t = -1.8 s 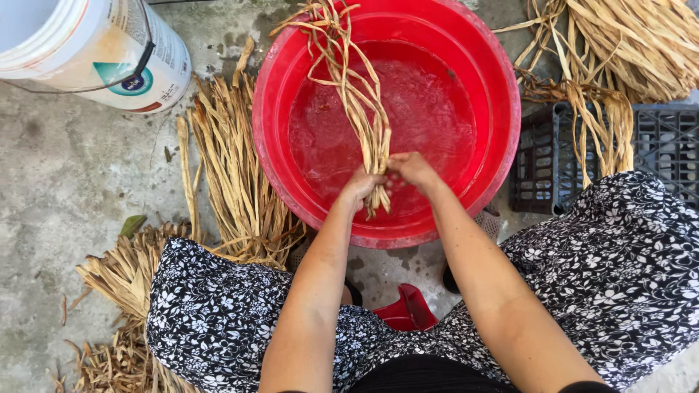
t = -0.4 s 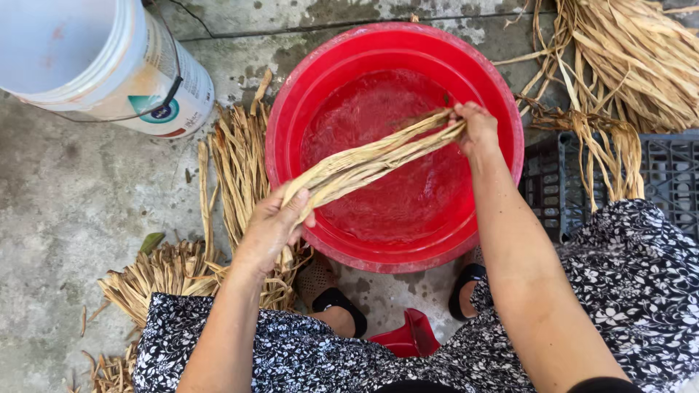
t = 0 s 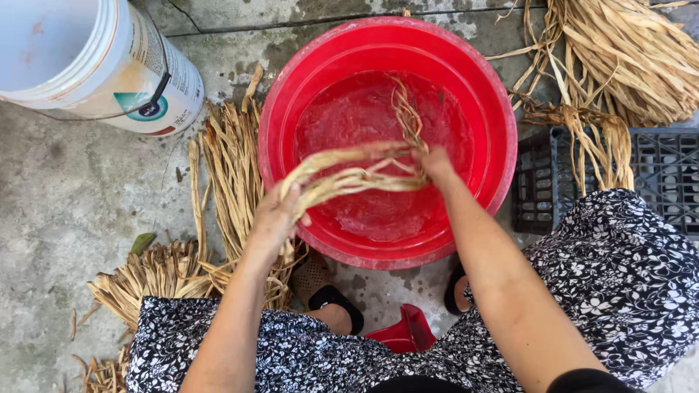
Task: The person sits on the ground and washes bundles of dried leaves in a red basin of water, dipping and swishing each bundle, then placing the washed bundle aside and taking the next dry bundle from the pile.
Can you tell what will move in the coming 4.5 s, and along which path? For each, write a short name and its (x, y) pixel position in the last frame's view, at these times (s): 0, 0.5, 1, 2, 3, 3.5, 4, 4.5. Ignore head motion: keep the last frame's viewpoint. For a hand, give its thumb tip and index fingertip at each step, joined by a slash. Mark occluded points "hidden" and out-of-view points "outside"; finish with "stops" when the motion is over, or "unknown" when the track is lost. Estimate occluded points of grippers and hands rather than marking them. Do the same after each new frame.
small bundle of dried leaves: (352, 169) (339, 146) (325, 171) (332, 143) (358, 161) (357, 126) (362, 151) (362, 122)
left hand: (297, 186)/(311, 185) (245, 162)/(261, 162) (243, 167)/(258, 167) (289, 173)/(297, 196) (294, 210)/(304, 219) (371, 221)/(370, 225) (316, 204)/(325, 202) (336, 186)/(339, 192)
right hand: (408, 149)/(409, 152) (440, 107)/(430, 99) (390, 183)/(393, 187) (422, 148)/(426, 151) (491, 107)/(464, 103) (343, 181)/(339, 185) (445, 117)/(420, 123) (340, 197)/(338, 200)

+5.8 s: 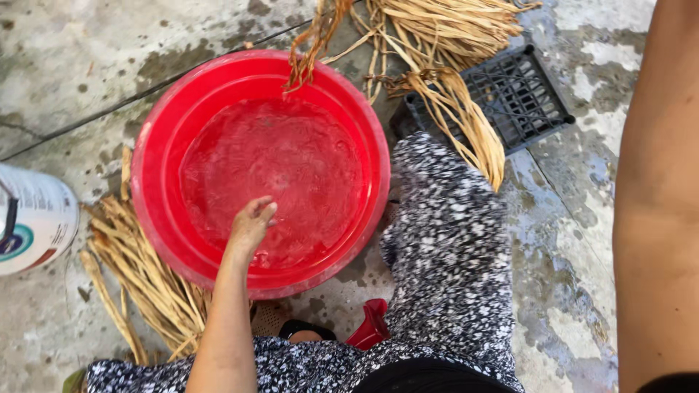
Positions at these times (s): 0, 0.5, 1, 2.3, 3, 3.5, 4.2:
small bundle of dried leaves: hidden (463, 64) hidden (465, 145) stops
large tied sheaf of dried leaves: (442, 22) (442, 22) (442, 22) (442, 22) (442, 22) (442, 22) (414, 17)
left hand: (275, 205)/(271, 197) (281, 209)/(278, 202) (284, 199)/(279, 188) (294, 172)/(287, 155) (287, 129)/(290, 100) (291, 130)/(293, 103) (297, 122)/(296, 98)

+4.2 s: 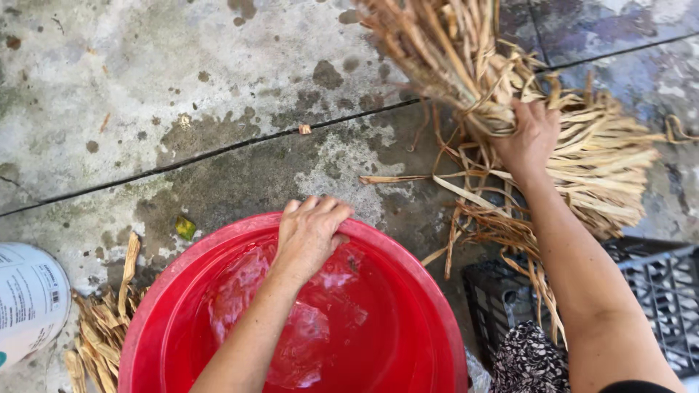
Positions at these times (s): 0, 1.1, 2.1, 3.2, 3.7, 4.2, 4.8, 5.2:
large tied sheaf of dried leaves: (524, 115) (320, 36) outside outside stops
red plastic basin: (293, 325) (293, 325) (293, 325) (293, 325) (293, 325) (293, 325) (293, 366) outside
left hand: (343, 243)/(349, 216) (347, 169)/(254, 66) outside outside outside unknown
right hand: (491, 127)/(511, 105) (361, 123)/(375, 91) (355, 216)/(341, 197) (364, 259)/(357, 245) (363, 278)/(358, 266) (349, 254)/(341, 245) (392, 205)/(394, 192) (376, 254)/(380, 236)

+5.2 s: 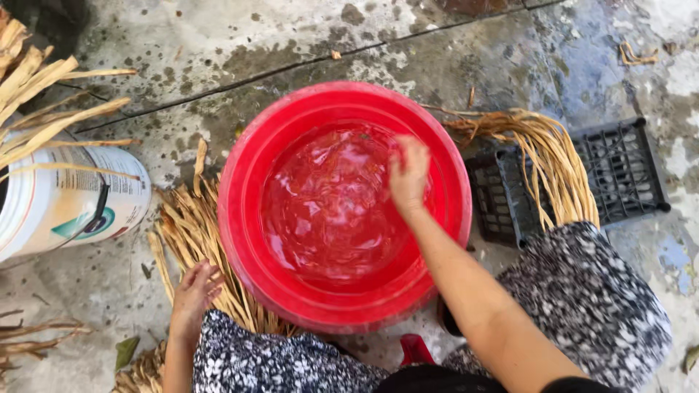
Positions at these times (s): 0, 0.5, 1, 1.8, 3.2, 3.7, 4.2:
loose bunch of dried leaves: hidden hidden hidden (218, 259) (168, 311) (107, 293) (312, 253)
left hand: (206, 264)/(207, 258) (139, 296)/(140, 281) (198, 311)/(212, 302) (230, 293)/(212, 289) (190, 300)/(179, 291) (136, 281)/(96, 259) (328, 265)/(327, 233)
right hand: (393, 158)/(397, 139) (327, 251)/(325, 232) (347, 258)/(342, 242) (377, 271)/(379, 267) (361, 263)/(363, 257) (337, 256)/(325, 234) (330, 244)/(309, 220)

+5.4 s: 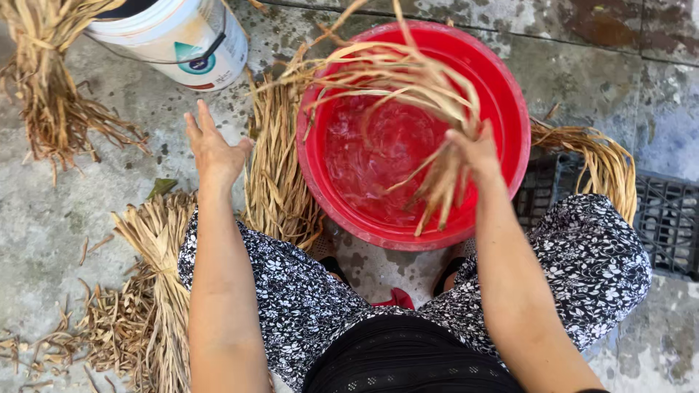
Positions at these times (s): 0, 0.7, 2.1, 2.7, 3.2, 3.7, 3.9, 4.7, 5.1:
loose bunch of dried leaves: (421, 85) (408, 96) (393, 93) (403, 101) (395, 104) (390, 109) (403, 115) stops
left hand: (244, 132)/(197, 96) (376, 187)/(369, 160) (384, 144)/(403, 153) (396, 153)/(409, 155) (396, 156)/(407, 159) (389, 161)/(403, 160) (399, 173)/(404, 177) (394, 157)/(405, 162) (418, 170)/(424, 169)
right hand: (451, 126)/(477, 107) (412, 174)/(419, 174) (383, 151)/(398, 138) (400, 149)/(409, 140) (400, 147)/(414, 136) (393, 147)/(405, 137) (424, 147)/(424, 150) (402, 149)/(402, 147) (418, 151)/(409, 163)

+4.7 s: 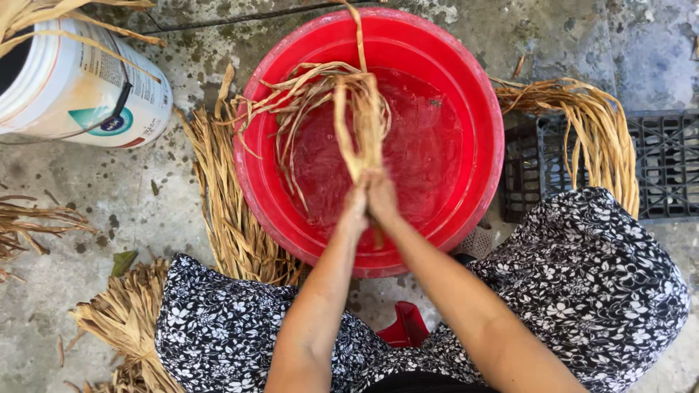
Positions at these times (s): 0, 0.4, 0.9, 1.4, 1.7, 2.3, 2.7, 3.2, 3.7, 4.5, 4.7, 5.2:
loose bunch of dried leaves: (360, 115) (365, 116) (375, 121) (357, 135) (365, 134) (354, 142) (370, 141) (408, 160) (386, 173) (370, 176) (389, 171) (401, 201)
left hand: (365, 161)/(378, 161) (393, 168)/(400, 164) (407, 220)/(405, 205) (356, 150)/(387, 150) (345, 141)/(383, 148) (337, 141)/(369, 141) (397, 146)/(396, 146) (414, 184)/(410, 180) (379, 144)/(395, 147) (376, 145)/(392, 153) (401, 163)/(405, 162) (386, 156)/(388, 160)
right hand: (368, 154)/(370, 149) (388, 148)/(382, 161) (386, 143)/(386, 145) (351, 166)/(372, 157) (357, 158)/(365, 163) (351, 163)/(361, 154) (395, 126)/(381, 139) (386, 154)/(388, 157) (382, 142)/(387, 126) (364, 154)/(373, 141) (410, 130)/(406, 142) (394, 147)/(395, 140)

